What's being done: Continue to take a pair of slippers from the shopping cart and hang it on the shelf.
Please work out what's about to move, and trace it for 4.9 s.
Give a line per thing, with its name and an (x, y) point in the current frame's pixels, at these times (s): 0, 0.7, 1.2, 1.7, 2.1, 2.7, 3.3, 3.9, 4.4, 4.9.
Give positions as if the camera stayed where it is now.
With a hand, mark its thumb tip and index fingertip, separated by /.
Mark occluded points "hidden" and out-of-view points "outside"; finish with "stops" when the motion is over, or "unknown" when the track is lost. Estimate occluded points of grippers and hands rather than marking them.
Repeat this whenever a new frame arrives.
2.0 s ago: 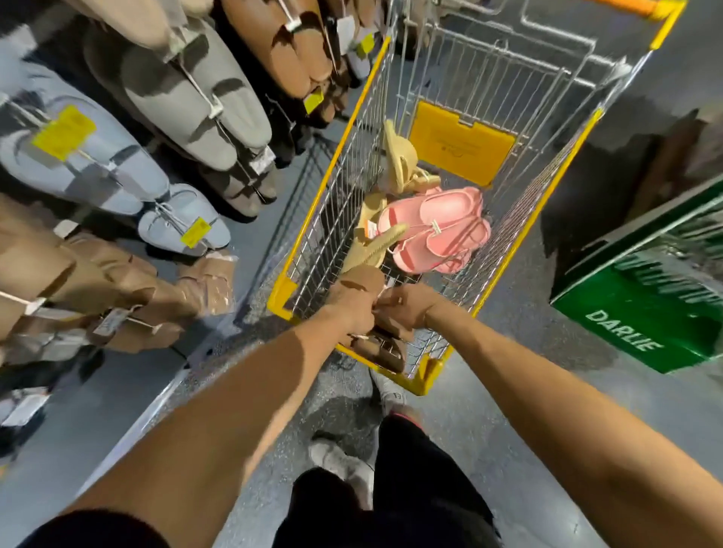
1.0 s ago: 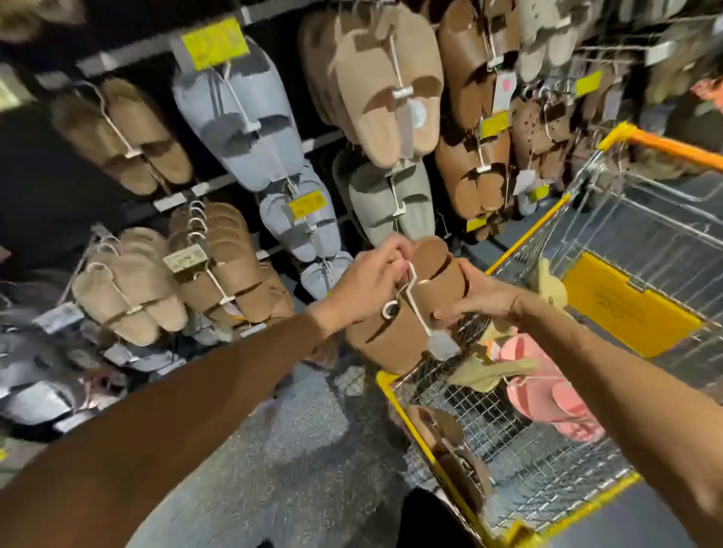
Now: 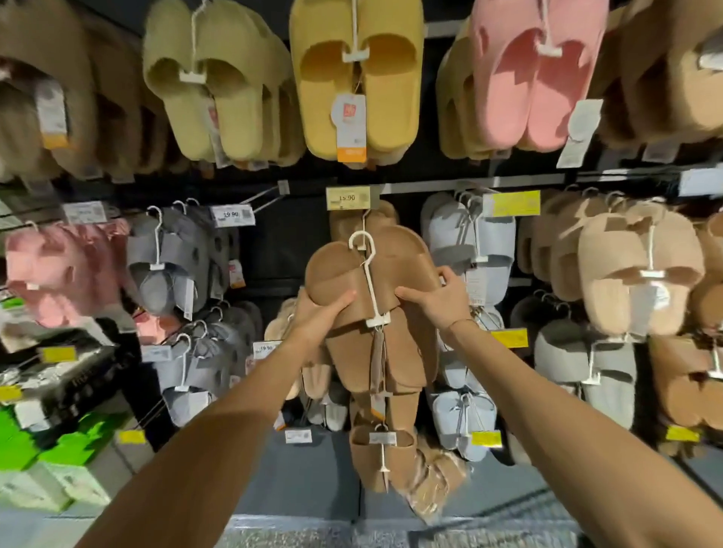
pair of brown slippers: (374, 307) (361, 262) (368, 252) stops
pair of brown slippers: outside outside outside outside outside outside outside outside outside (604, 481)
left hand: (357, 290)/(325, 285) (340, 242)/(313, 236) (346, 238)/(322, 222) (349, 284)/(348, 284) (418, 351)/(407, 356) outside outside outside outside (611, 378)/(580, 345)
right hand: (395, 290)/(422, 284) (374, 243)/(398, 238) (375, 233)/(401, 235) (389, 274)/(393, 275) (467, 353)/(471, 357) outside outside outside outside (640, 485)/(662, 479)

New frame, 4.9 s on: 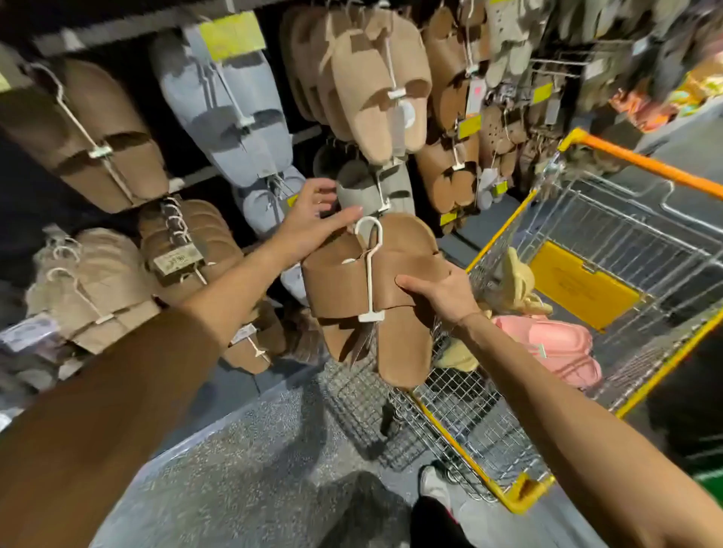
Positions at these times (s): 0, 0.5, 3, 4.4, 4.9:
pair of brown slippers: (375, 294) (204, 243) (123, 151) stops
pair of pale yellow slippers: (461, 353) (461, 353) (461, 353) (464, 368) (462, 377)
left hand: (363, 213)/(341, 190) (135, 234)/(131, 231) (447, 292)/(420, 298) (456, 339)/(449, 349) (451, 350)/(439, 350)
right hand: (399, 283)/(412, 270) (203, 209)/(219, 192) (465, 294)/(488, 299) (509, 364)/(496, 357) (515, 377)/(505, 372)

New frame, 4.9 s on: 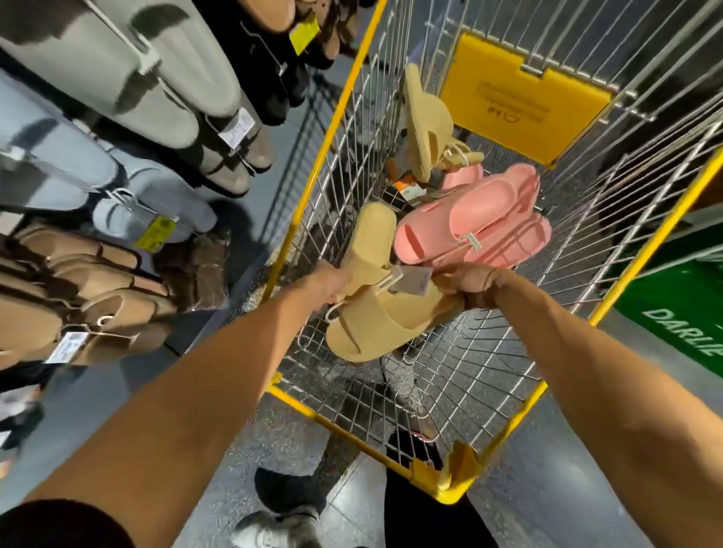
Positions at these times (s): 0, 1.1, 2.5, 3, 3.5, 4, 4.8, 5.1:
pair of pale yellow slippers: (382, 292) (308, 301) outside outside outside outside outside outside
left hand: (352, 275)/(339, 275) (362, 241)/(389, 235) unknown
right hand: (438, 291)/(425, 287) (410, 309)/(437, 226) outside unknown

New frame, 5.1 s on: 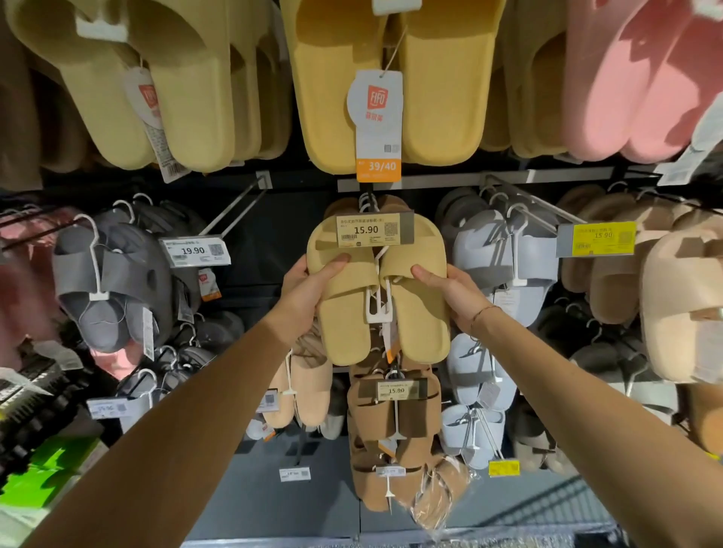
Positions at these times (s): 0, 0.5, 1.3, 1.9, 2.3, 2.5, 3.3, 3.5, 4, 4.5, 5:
left hand: (347, 261)/(340, 251) (337, 256)/(322, 261) (361, 327)/(364, 350) (598, 370)/(603, 394) outside outside outside outside outside outside outside
right hand: (412, 271)/(413, 269) (404, 254)/(417, 242) (448, 312)/(458, 311) (633, 390)/(655, 408) outside outside outside outside outside outside outside

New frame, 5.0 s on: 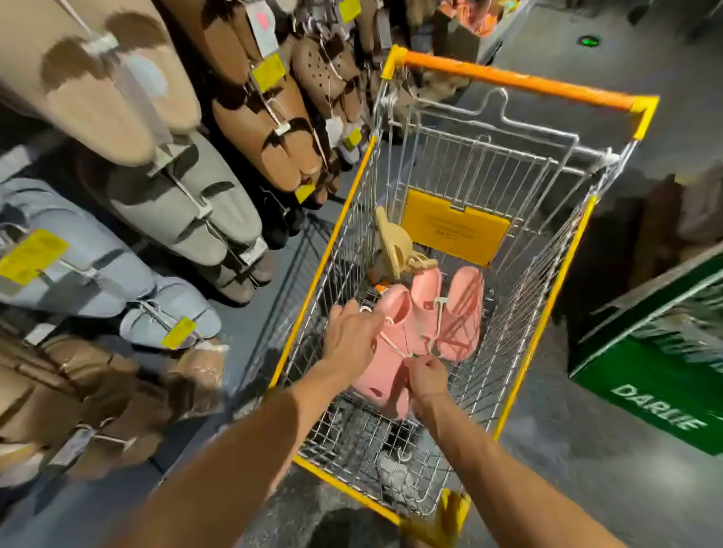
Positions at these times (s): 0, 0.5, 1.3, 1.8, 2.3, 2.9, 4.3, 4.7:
pair of pink slippers: (390, 353) (286, 349) outside outside outside hidden outside hidden
left hand: (361, 332)/(379, 330) (201, 326)/(237, 332) unknown
right hand: (411, 362)/(409, 366) (306, 370)/(315, 296) outside outside outside unknown

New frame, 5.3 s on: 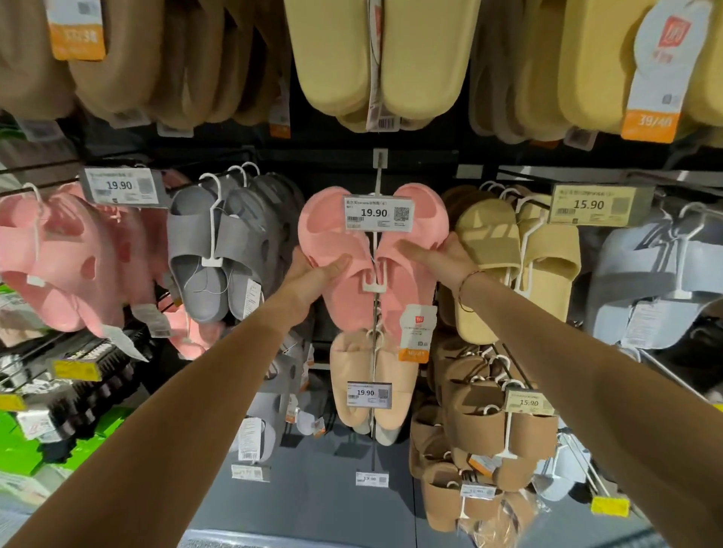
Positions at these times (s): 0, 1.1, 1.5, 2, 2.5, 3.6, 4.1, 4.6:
pair of pink slippers: (374, 260) (369, 223) (376, 220) (376, 220) hidden hidden hidden hidden
left hand: (351, 256)/(323, 243) (333, 245)/(337, 233) (366, 335)/(359, 346) (680, 504)/(667, 517) outside outside outside outside
right hand: (394, 244)/(422, 237) (392, 237)/(398, 223) (420, 338)/(428, 341) outside outside outside outside outside

